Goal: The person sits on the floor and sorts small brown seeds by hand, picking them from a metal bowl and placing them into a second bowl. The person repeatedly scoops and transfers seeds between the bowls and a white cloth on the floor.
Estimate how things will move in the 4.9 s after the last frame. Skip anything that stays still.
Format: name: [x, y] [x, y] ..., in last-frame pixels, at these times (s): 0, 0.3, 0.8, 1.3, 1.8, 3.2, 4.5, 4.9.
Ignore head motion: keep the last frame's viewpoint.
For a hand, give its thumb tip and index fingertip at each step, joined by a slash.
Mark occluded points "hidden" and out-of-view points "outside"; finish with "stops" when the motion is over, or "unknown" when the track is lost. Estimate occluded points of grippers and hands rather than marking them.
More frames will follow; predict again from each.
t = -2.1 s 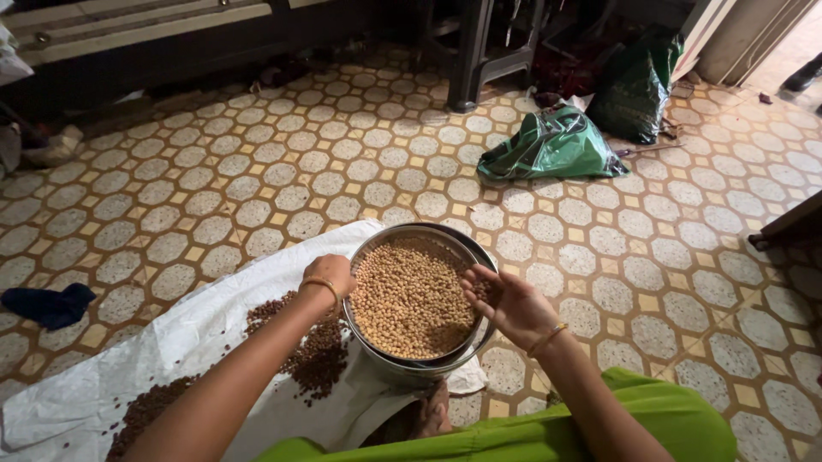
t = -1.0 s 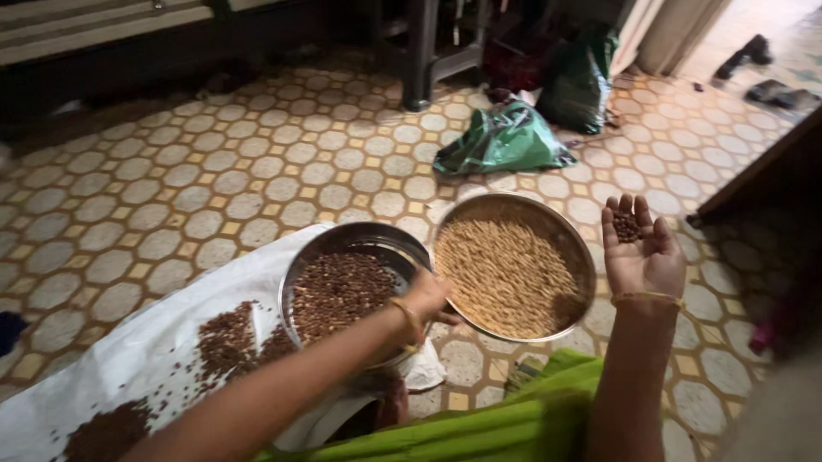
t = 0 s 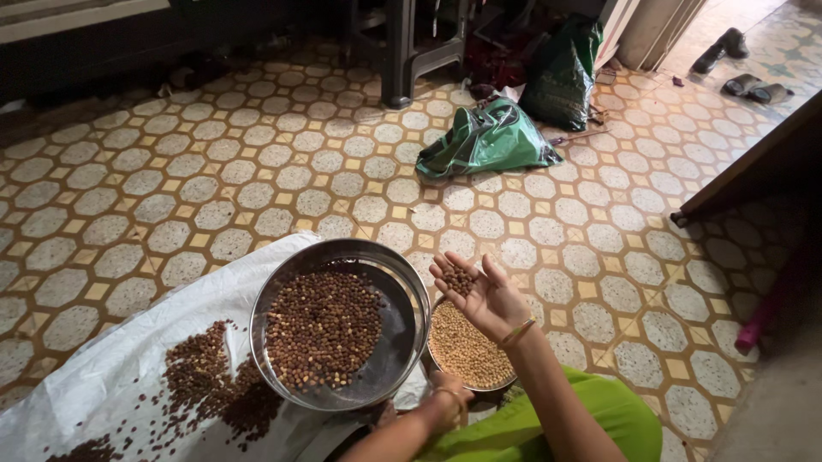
small steel bowl of tan seeds: [471, 344] [445, 352] stops
round steel sieve with brown seeds: [340, 323] [340, 323] [313, 342] [254, 292] [297, 294] [314, 309] [326, 333] [326, 333]
left hand: [460, 376]/[458, 369] [474, 379]/[493, 377] [280, 347]/[276, 347] [224, 328]/[235, 338] [246, 342]/[249, 353] [255, 344]/[260, 348] [322, 305]/[320, 303] [357, 302]/[356, 296]
right hand: [489, 254]/[446, 256] [490, 254]/[449, 251] [467, 252]/[435, 251] [388, 286]/[372, 291] [414, 351]/[402, 325] [439, 294]/[438, 295] [431, 260]/[420, 247] [444, 268]/[434, 258]

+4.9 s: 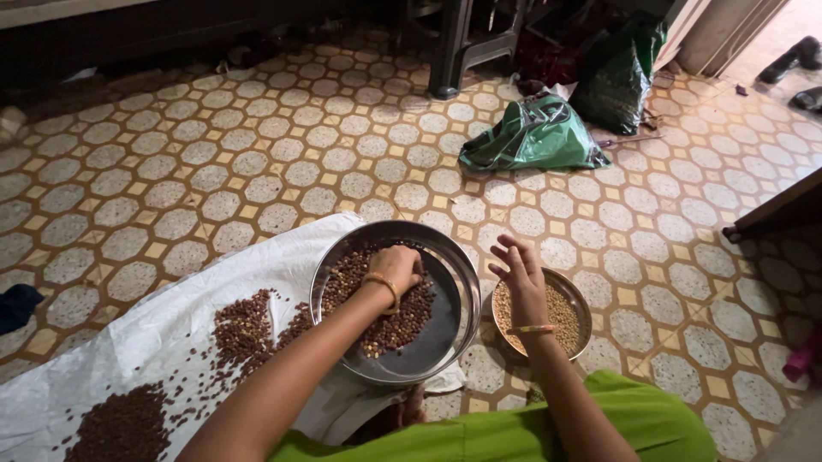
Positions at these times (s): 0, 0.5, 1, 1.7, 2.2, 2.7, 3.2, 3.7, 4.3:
small handful of light brown seeds: hidden hidden hidden hidden [444, 303] [437, 317] [437, 311] [438, 311] [433, 316]
left hand: [417, 279]/[416, 274] [422, 277]/[415, 274] [428, 281]/[428, 278] [419, 286]/[417, 282] [371, 348]/[371, 341] [383, 342]/[384, 332] [367, 349]/[363, 345] [375, 350]/[375, 349] [356, 332]/[358, 332]
right hand: [514, 252]/[502, 242] [515, 248]/[502, 239] [520, 249]/[508, 239] [449, 281]/[430, 282] [448, 284]/[428, 283] [436, 292]/[418, 295] [441, 287]/[420, 289] [444, 288]/[423, 287] [435, 291]/[414, 295]

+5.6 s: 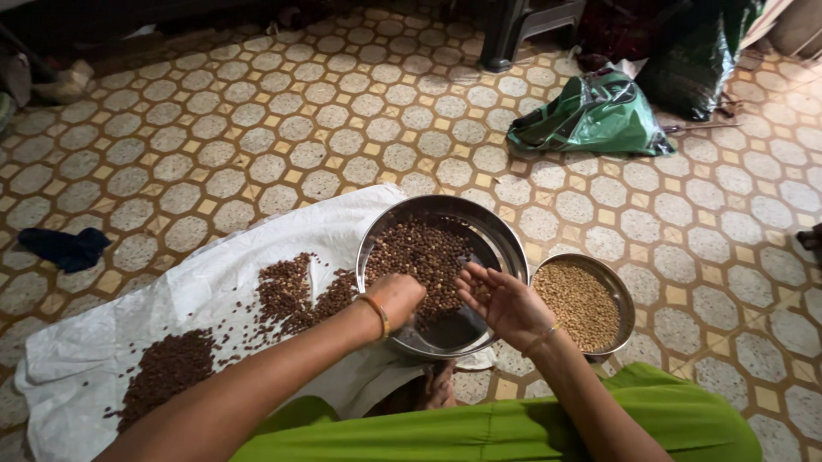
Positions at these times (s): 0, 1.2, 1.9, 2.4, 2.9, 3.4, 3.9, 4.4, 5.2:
small handful of light brown seeds: [482, 290] [479, 292] [478, 295] [475, 298] [477, 297] [463, 303] [481, 292] stops
left hand: [410, 313]/[410, 306] [391, 265]/[390, 272] [381, 269]/[381, 277] [382, 272]/[383, 279] [379, 289]/[380, 289] [433, 299]/[431, 288] [394, 276]/[394, 284] [396, 283]/[399, 288] [404, 321]/[400, 309]
right hand: [489, 268]/[467, 268] [486, 268]/[463, 270] [482, 272]/[461, 272] [480, 275]/[459, 274] [480, 273]/[458, 274] [468, 276]/[447, 282] [490, 269]/[469, 268] stops

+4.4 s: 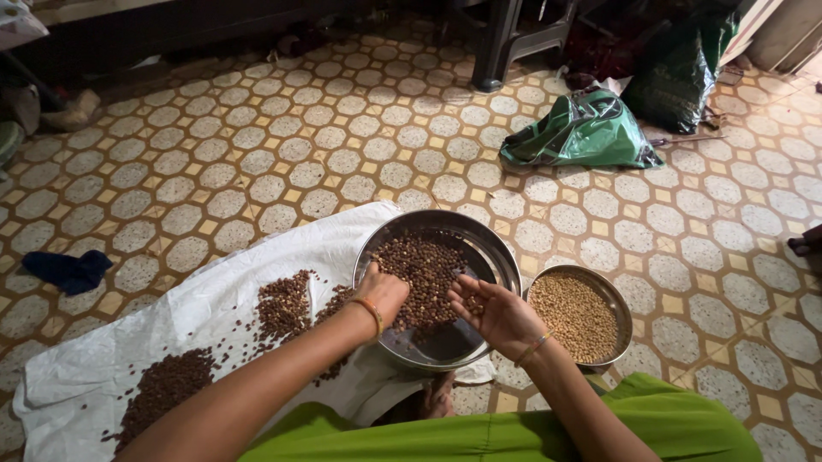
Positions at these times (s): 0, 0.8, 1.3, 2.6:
left hand: [393, 296]/[395, 302] [401, 334]/[397, 322] [403, 314]/[402, 310] [393, 326]/[394, 326]

